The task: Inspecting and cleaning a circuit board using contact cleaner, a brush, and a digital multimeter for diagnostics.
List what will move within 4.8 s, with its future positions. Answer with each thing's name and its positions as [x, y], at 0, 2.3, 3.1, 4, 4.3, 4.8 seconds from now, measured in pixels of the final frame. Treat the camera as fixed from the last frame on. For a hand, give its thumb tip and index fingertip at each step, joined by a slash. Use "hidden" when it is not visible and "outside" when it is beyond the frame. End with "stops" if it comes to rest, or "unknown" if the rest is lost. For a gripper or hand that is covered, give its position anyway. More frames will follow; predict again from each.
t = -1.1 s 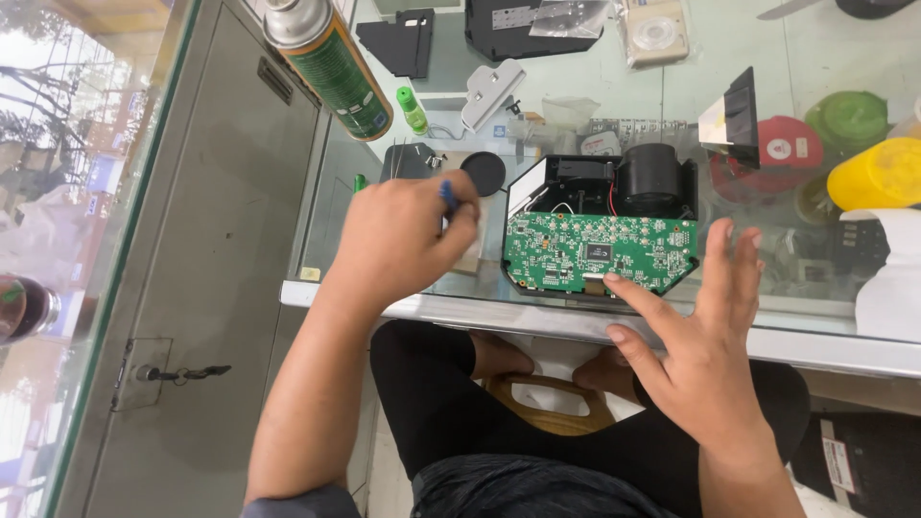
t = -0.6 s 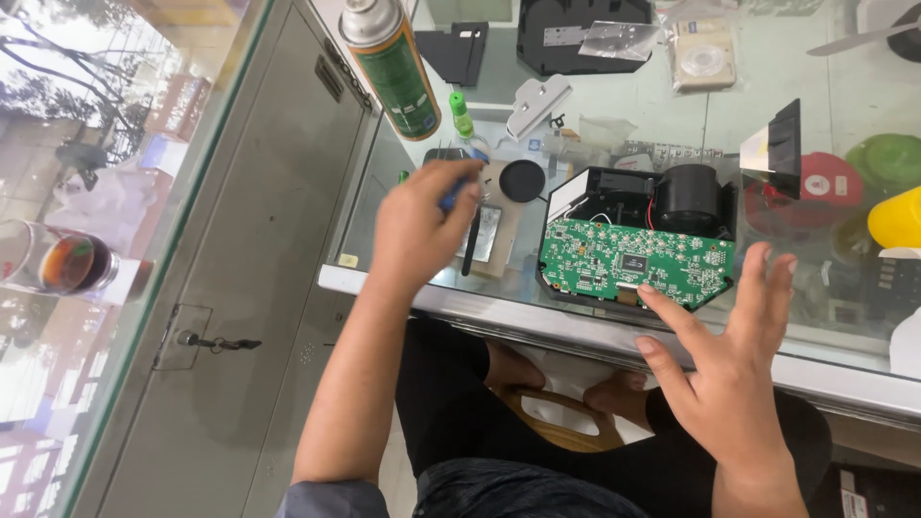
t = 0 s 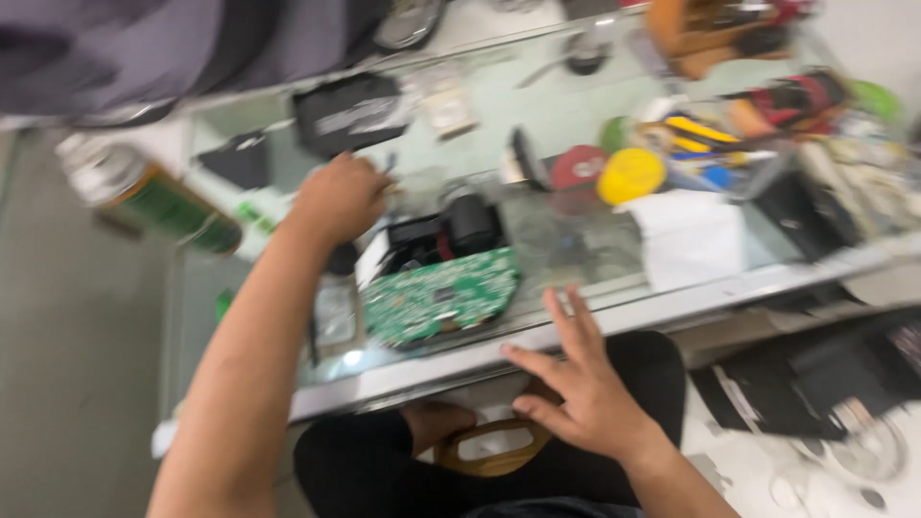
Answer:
yellow and black digital multimeter: [789, 104] [737, 76] [573, 355] [557, 301] [604, 293] [622, 235]
red test probe with lead: hidden [719, 119] [561, 370] [542, 469] [480, 450] [506, 499]
black test probe with lead: hidden hidden [554, 389] [523, 493] [467, 487] outside
left hand: [385, 194]/[388, 191] [511, 379]/[510, 290] [559, 479]/[541, 336] [528, 440]/[602, 424] [418, 455]/[518, 449] outside
right hand: [517, 403]/[503, 351] [773, 98]/[709, 26] [614, 329]/[581, 278] [623, 288]/[599, 247] [667, 269]/[643, 231] [705, 209]/[671, 168]

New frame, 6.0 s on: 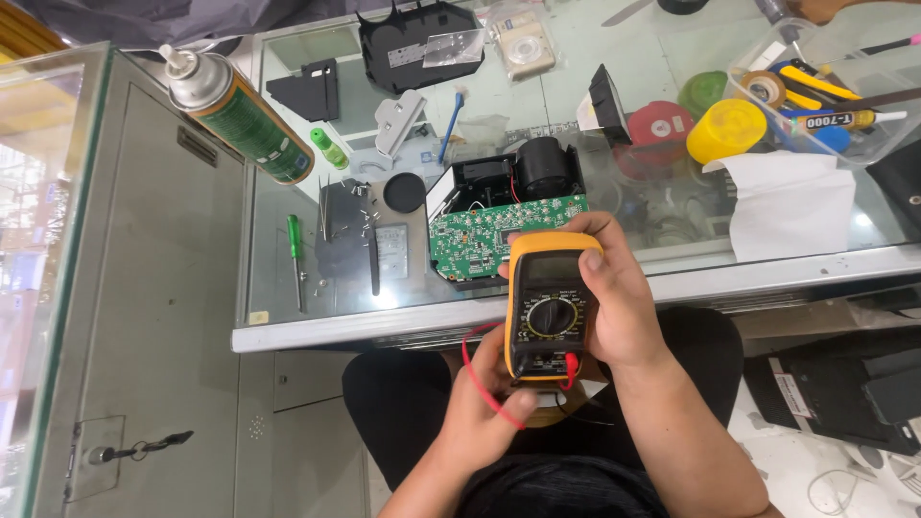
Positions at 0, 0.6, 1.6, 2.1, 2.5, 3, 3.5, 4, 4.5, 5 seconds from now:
yellow and black digital multimeter: [553, 308] [650, 272] [678, 216] [661, 236] [663, 240] [652, 249] [666, 244] [653, 242] [658, 246] [675, 238]
red test probe with lead: [497, 407] [498, 427] hidden hidden hidden hidden hidden hidden hidden hidden
left hand: [528, 384]/[526, 327] [501, 410]/[485, 420] [552, 403]/[534, 411] [659, 252]/[642, 250] [653, 260]/[645, 264] [650, 259]/[644, 255] [664, 256]/[647, 249] [630, 253]/[639, 242] [633, 247]/[638, 247] [620, 336]/[587, 362]
right hand: [589, 255]/[568, 234] [735, 240]/[633, 192] [765, 179]/[663, 154] [734, 202]/[634, 188] [729, 212]/[635, 197] [714, 211]/[632, 207] [736, 207]/[661, 188] [719, 202]/[643, 188] [724, 201]/[645, 192] [751, 198]/[641, 197]

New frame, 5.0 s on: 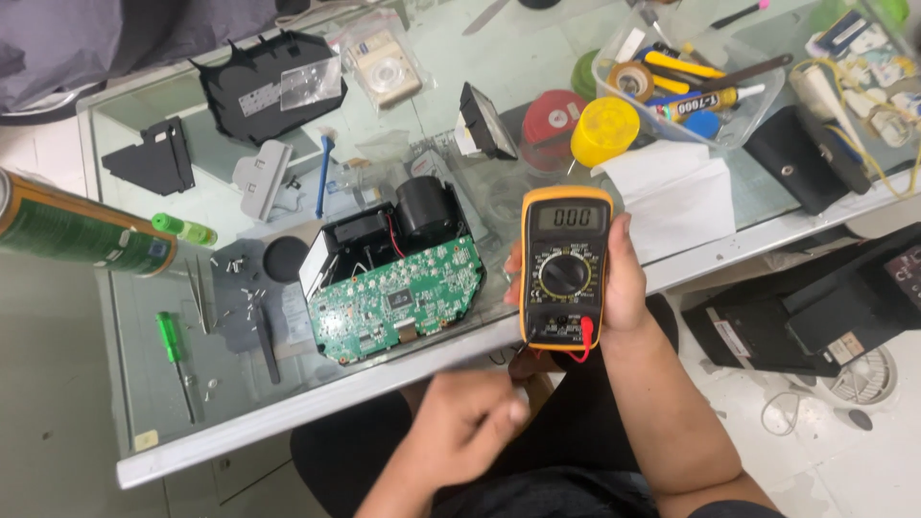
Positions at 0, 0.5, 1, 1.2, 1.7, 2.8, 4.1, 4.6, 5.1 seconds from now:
yellow and black digital multimeter: [566, 268] [564, 268] [565, 264] [565, 262] [563, 261] [560, 264] [558, 268] [566, 255] [527, 241]
left hand: [516, 406]/[497, 430] [504, 399]/[470, 421] [504, 379]/[471, 407] [502, 375]/[473, 405] [502, 374]/[472, 403] [551, 276]/[536, 299] [561, 368]/[534, 370] [487, 389]/[482, 385] [458, 472]/[469, 458]
right hand: [627, 216]/[524, 228] [625, 218]/[524, 228] [626, 216]/[529, 203] [627, 215]/[531, 203] [625, 215]/[527, 218] [623, 235]/[533, 222] [622, 222]/[524, 216] [629, 209]/[527, 214] [546, 184]/[530, 176]

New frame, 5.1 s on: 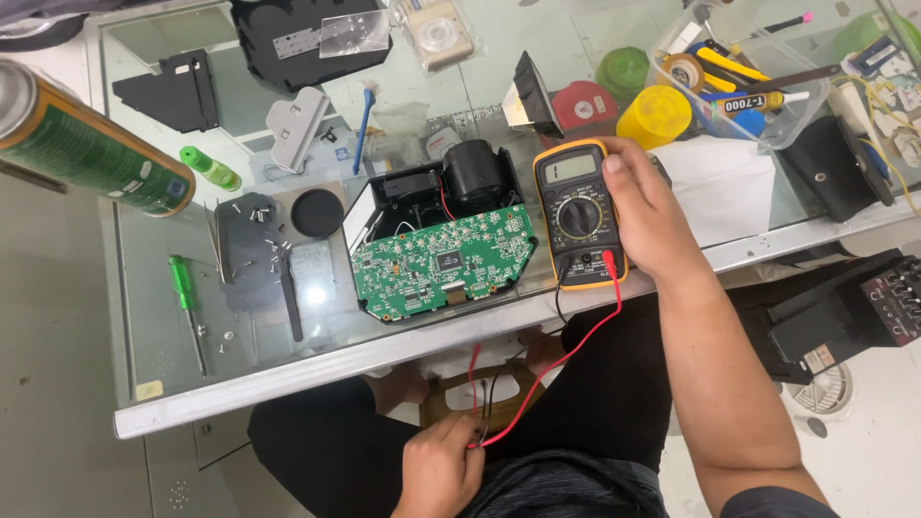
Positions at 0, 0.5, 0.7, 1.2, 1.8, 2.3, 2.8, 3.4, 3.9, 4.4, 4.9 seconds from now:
red test probe with lead: [473, 388] [441, 411] [440, 417] [455, 402] [478, 457] [463, 482] [463, 472] [386, 460] [444, 435] [445, 465] [293, 434]
black test probe with lead: [485, 410] [463, 414] [406, 472] [445, 460] [489, 446] [473, 475] [470, 431] [588, 428] [542, 392] [547, 418] [736, 292]
left hand: [469, 445]/[481, 432] [463, 471]/[476, 449] [462, 459]/[461, 440] [479, 402]/[465, 429] [488, 477]/[476, 465] [479, 470]/[457, 489] [478, 457]/[460, 471] [369, 442]/[388, 445] [453, 425]/[455, 444] [459, 453]/[464, 470] [318, 441]/[318, 448]
right hand: [610, 157]/[586, 150] [597, 157]/[610, 188] [616, 169]/[604, 147] [456, 471]/[435, 388] [485, 432]/[464, 435] [470, 486]/[464, 451] [471, 467]/[464, 437] [583, 461]/[575, 451] [546, 388]/[526, 377] [557, 412]/[527, 402] [673, 319]/[695, 306]

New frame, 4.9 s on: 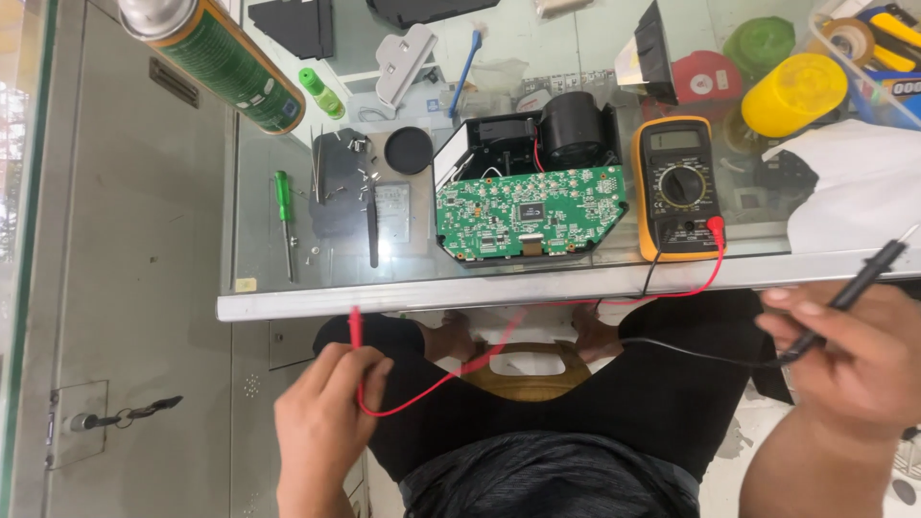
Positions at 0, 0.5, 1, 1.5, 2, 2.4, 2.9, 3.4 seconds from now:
red test probe with lead: [357, 345] [332, 274] [333, 249] [337, 254] [342, 252] [343, 252] [342, 251] [622, 320]
black test probe with lead: [849, 295] [754, 95] [709, 36] [688, 70] [665, 95] [669, 92] [691, 64] outside
left hand: [377, 356]/[376, 363] [338, 276]/[346, 267] [316, 245]/[345, 255] [330, 248]/[356, 260] [339, 247]/[363, 261] [341, 246]/[366, 259] [340, 248]/[356, 247] [678, 325]/[656, 317]
right hand: [761, 314]/[792, 302] [736, 108]/[734, 89] [720, 27]/[704, 41] [693, 71]/[660, 99] [654, 104]/[632, 128] [661, 101]/[638, 125] [688, 65]/[654, 84] outside

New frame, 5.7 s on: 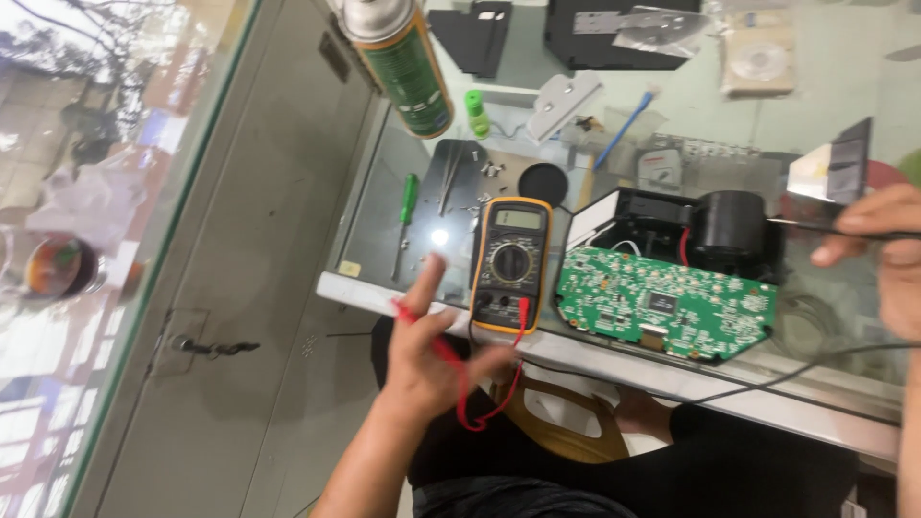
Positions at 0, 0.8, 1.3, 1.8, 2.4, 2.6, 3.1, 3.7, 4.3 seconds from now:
red test probe with lead: [427, 334] [443, 140] [428, 132] [432, 130] [435, 130] stops
black test probe with lead: [856, 233] [855, 194] [893, 203] [882, 217] [877, 226] [870, 227] [859, 229] outside outside
left hand: [508, 358]/[454, 314] [468, 140]/[475, 125] [431, 119]/[454, 141] [433, 116]/[455, 142] [438, 116]/[459, 142] [440, 116]/[460, 141] [441, 118]/[460, 139] [441, 117]/[467, 133] [445, 119]/[468, 135]
right hand: [902, 250]/[884, 251] [829, 215]/[806, 207] [869, 229]/[828, 209] [849, 227]/[824, 241] [853, 252]/[813, 251] [843, 251]/[811, 249] [840, 251]/[805, 249] outside/[884, 206] [911, 210]/[890, 198]

